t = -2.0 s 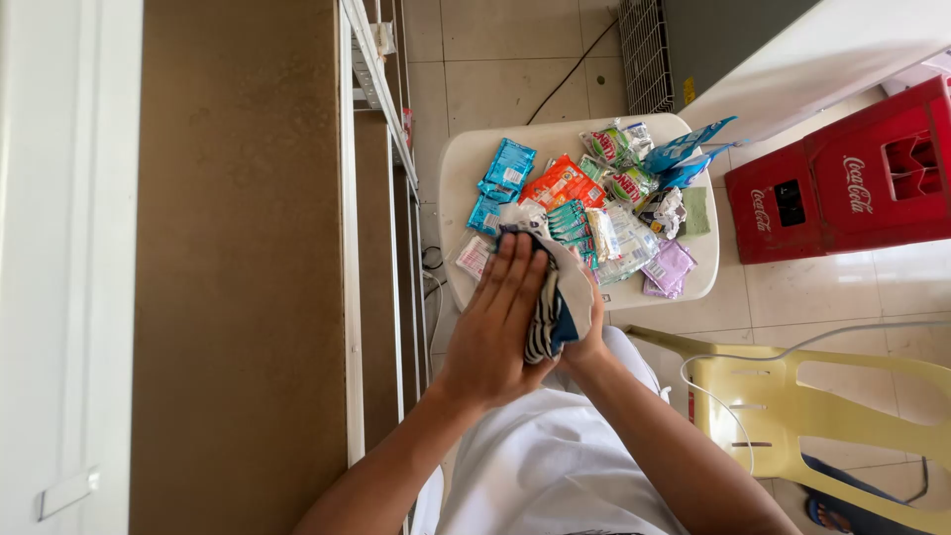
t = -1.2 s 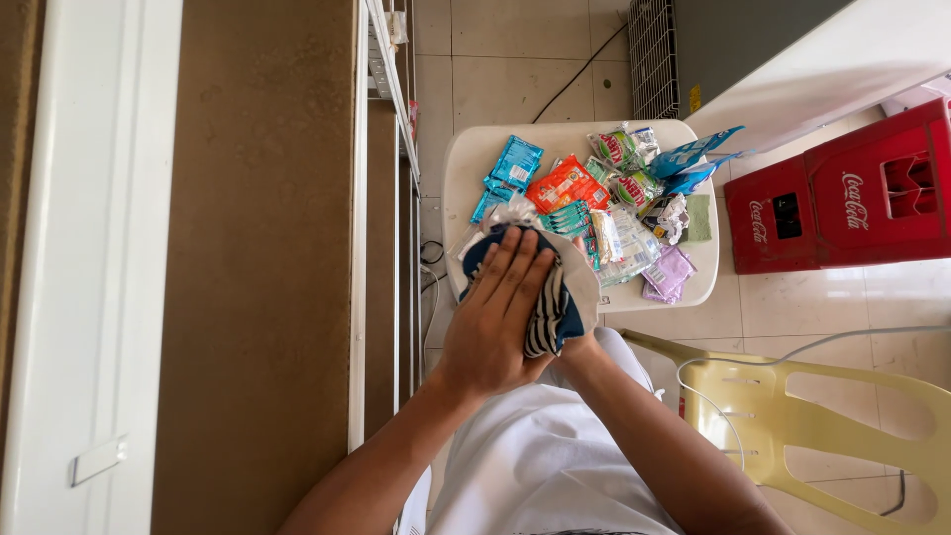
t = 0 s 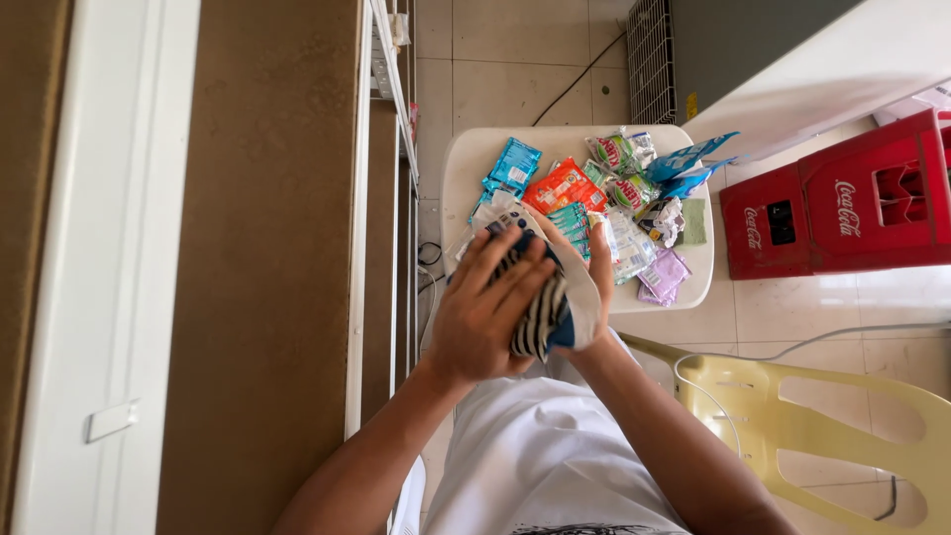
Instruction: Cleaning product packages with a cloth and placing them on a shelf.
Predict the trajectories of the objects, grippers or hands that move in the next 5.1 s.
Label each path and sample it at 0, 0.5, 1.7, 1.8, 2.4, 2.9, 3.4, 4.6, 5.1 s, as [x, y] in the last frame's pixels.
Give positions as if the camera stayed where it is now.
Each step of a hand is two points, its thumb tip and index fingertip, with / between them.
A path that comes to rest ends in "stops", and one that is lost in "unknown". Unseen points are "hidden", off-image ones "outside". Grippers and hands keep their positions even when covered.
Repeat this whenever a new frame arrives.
blue and white striped cloth: [539, 293] [545, 310] [546, 310] [535, 305] [551, 306] [529, 289] [540, 306] [564, 329] [540, 305]
white Speed detergent bar packet: [508, 220] [496, 237] [495, 241] [494, 238] [511, 227] hidden hidden [528, 241] [527, 232]
left hand: [547, 328]/[555, 258] [554, 348]/[561, 280] [551, 328]/[556, 285] [540, 321]/[548, 279] [555, 360]/[574, 274] [537, 342]/[552, 256] [533, 380]/[563, 279] [565, 385]/[597, 300] [533, 350]/[569, 270]
right hand: [601, 228]/[522, 205] [590, 230]/[498, 223] [586, 221]/[494, 224] [598, 219]/[496, 220] [613, 237]/[533, 189] [632, 263]/[547, 192] [629, 264]/[544, 190] [648, 268]/[566, 199] [658, 286]/[571, 192]

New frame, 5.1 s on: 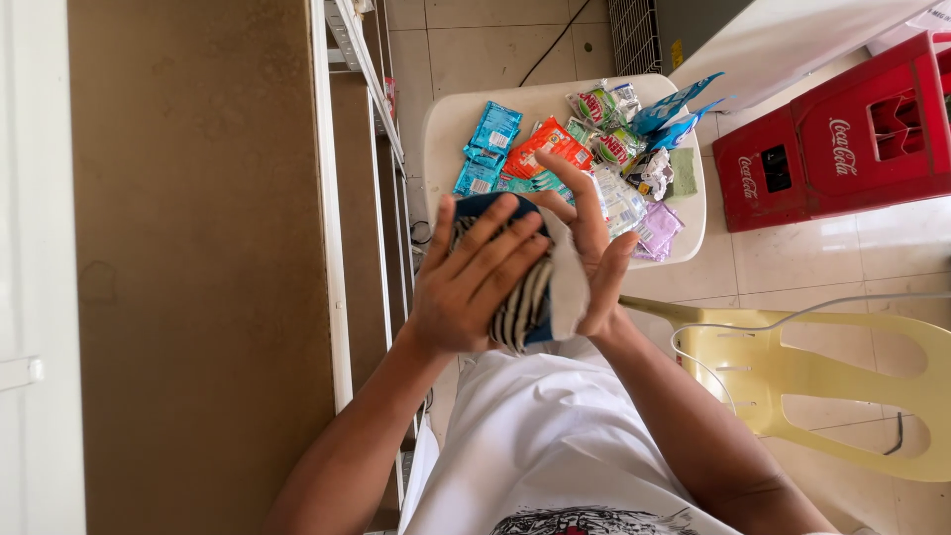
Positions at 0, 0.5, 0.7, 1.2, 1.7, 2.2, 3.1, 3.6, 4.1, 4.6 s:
blue and white striped cloth: [520, 273] [541, 277] [526, 255] [539, 281] [537, 295] [520, 290] [520, 281] [511, 242] [537, 254] [534, 256]
white Speed detergent bar packet: [502, 199] [501, 191] [491, 180] [515, 196] [535, 204] [541, 213] [531, 216] [525, 184] [509, 170] [484, 176]
left hand: [515, 321]/[548, 235] [542, 321]/[574, 236] [528, 309]/[545, 213] [539, 341]/[567, 246] [537, 344]/[575, 273] [520, 320]/[540, 246] [529, 311]/[526, 245] [529, 293]/[530, 217] [555, 319]/[572, 227] [564, 309]/[578, 227]
right hand: [637, 241]/[543, 152] [620, 186]/[511, 160] [609, 193]/[515, 168] [595, 196]/[523, 164] [591, 189]/[544, 159] [592, 203]/[561, 166] [574, 192]/[542, 169] [577, 188]/[539, 167] [580, 180]/[519, 148] [588, 179]/[506, 180]

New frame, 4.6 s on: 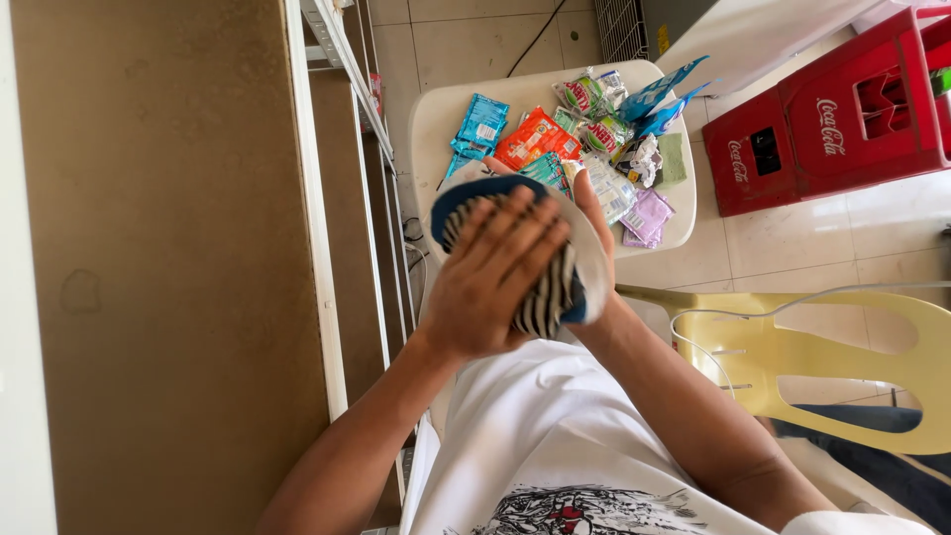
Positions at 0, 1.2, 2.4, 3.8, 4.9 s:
blue and white striped cloth: [526, 253] [499, 255] [463, 251] [517, 249] [517, 241]
white Speed detergent bar packet: [473, 174] [566, 244] [488, 216] [489, 186] hidden
left hand: [558, 305]/[568, 221] [507, 298]/[522, 205] [507, 239]/[488, 253] [533, 288]/[523, 210] [543, 277]/[523, 210]
right hand: [577, 172]/[495, 177] [584, 254]/[515, 153] [502, 252]/[485, 179] [551, 249]/[537, 250] [560, 241]/[555, 252]

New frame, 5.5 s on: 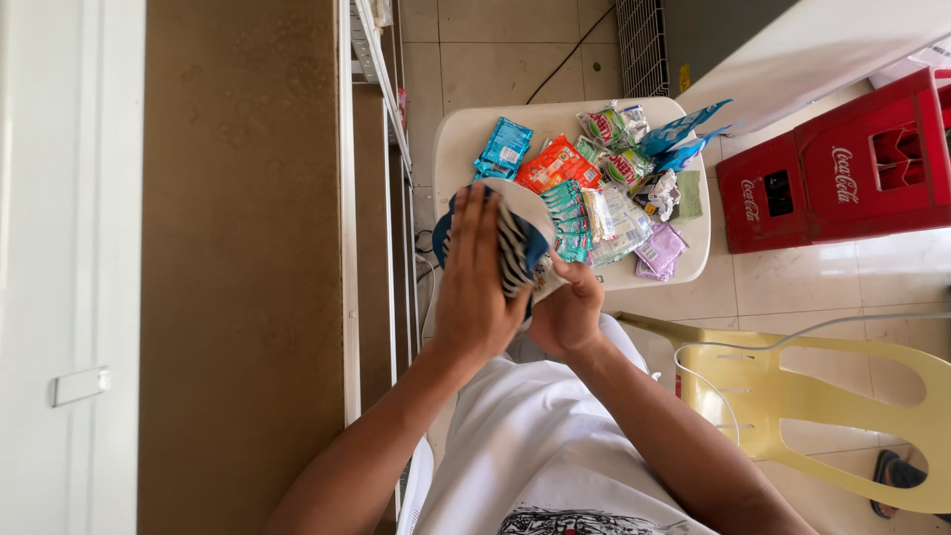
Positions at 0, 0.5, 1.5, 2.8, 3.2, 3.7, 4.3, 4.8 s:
blue and white striped cloth: [502, 241] [521, 256] [509, 244] [510, 265] [538, 278] [527, 273] [548, 295] [531, 282]
white Speed detergent bar packet: [545, 276] [549, 280] [554, 287] [544, 243] [557, 237] [550, 237] [533, 205] [542, 228]
left hand: [529, 268]/[499, 197] [544, 295]/[535, 220] [532, 274]/[514, 194] [525, 297]/[534, 241] [545, 322]/[564, 245] [540, 315]/[547, 237] [559, 345]/[583, 264] [546, 315]/[563, 254]
right hand: [554, 260]/[509, 232] [561, 278]/[545, 266] [583, 247]/[523, 232] [605, 213]/[507, 195] [613, 216]/[508, 195] [609, 215]/[510, 204] [617, 202]/[531, 192] [591, 210]/[516, 176]

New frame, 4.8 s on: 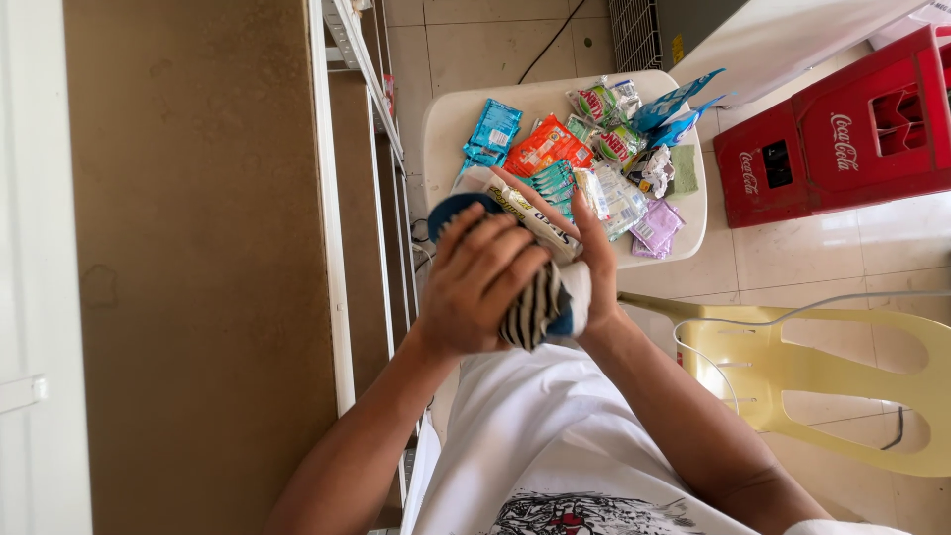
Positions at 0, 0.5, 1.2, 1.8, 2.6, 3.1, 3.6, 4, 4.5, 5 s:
blue and white striped cloth: [520, 273] [511, 259] [532, 295] [493, 259] [448, 255] [529, 291] [512, 273] [446, 230] [514, 266] [493, 242]
white Speed detergent bar packet: [529, 217] [544, 197] [529, 213] [538, 234] [511, 246] [526, 209] [563, 307] [518, 231] [525, 220] [532, 209]
left hand: [536, 307]/[552, 243] [526, 313]/[542, 223] [533, 314]/[562, 283] [506, 256]/[538, 230] [456, 231]/[457, 232] [532, 350]/[564, 257] [512, 319]/[539, 234] [450, 229]/[435, 180] [509, 285]/[542, 225] [487, 263]/[508, 198]
right hand: [578, 197]/[500, 164] [587, 192]/[537, 143] [598, 192]/[526, 145] [562, 214]/[507, 208] [528, 243]/[506, 231] [553, 225]/[517, 233] [562, 233]/[531, 230] [514, 245]/[518, 216] [523, 231]/[516, 200] [510, 251]/[509, 219]

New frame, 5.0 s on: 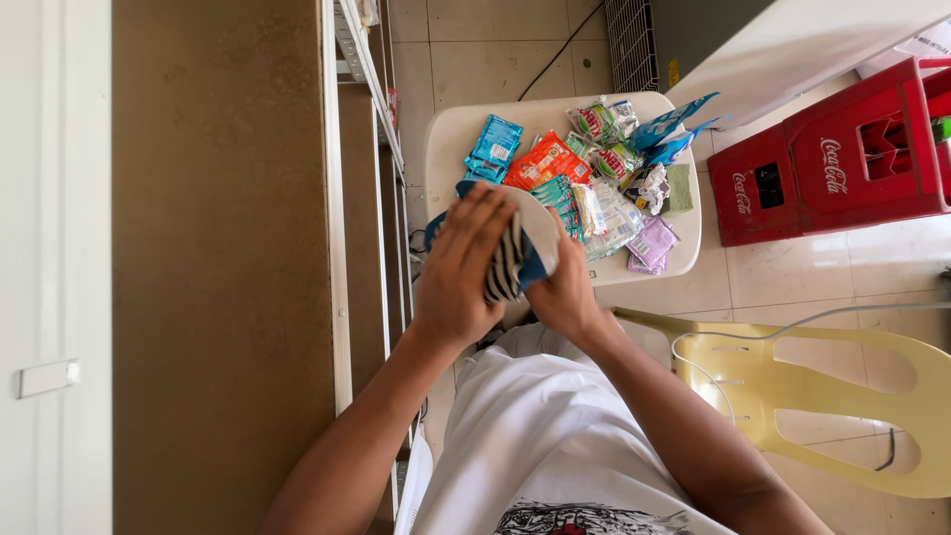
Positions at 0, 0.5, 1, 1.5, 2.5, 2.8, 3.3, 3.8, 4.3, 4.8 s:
blue and white striped cloth: [499, 241] [522, 266] [513, 272] [489, 249] [473, 254] [463, 252] [480, 267] [475, 264] [477, 260] [455, 249]
white Speed detergent bar packet: [537, 212] [543, 203] [539, 206] [527, 272] [519, 237] [515, 239] [528, 213] [525, 241] [519, 249] [507, 240]
left hand: [492, 262]/[515, 198] [538, 292]/[565, 242] [529, 300]/[556, 252] [497, 245]/[502, 191] [501, 250]/[501, 240] [500, 242]/[494, 238] [515, 264]/[517, 235] [515, 265]/[516, 221] [500, 259]/[506, 231] [504, 246]/[484, 210]
right hand: [514, 251]/[514, 220] [584, 200]/[527, 205] [578, 186]/[511, 197] [530, 232]/[496, 210] [562, 214]/[525, 204] [510, 275]/[515, 230] [540, 240]/[578, 177] [538, 259]/[560, 210] [524, 260]/[521, 224] [515, 251]/[510, 224]

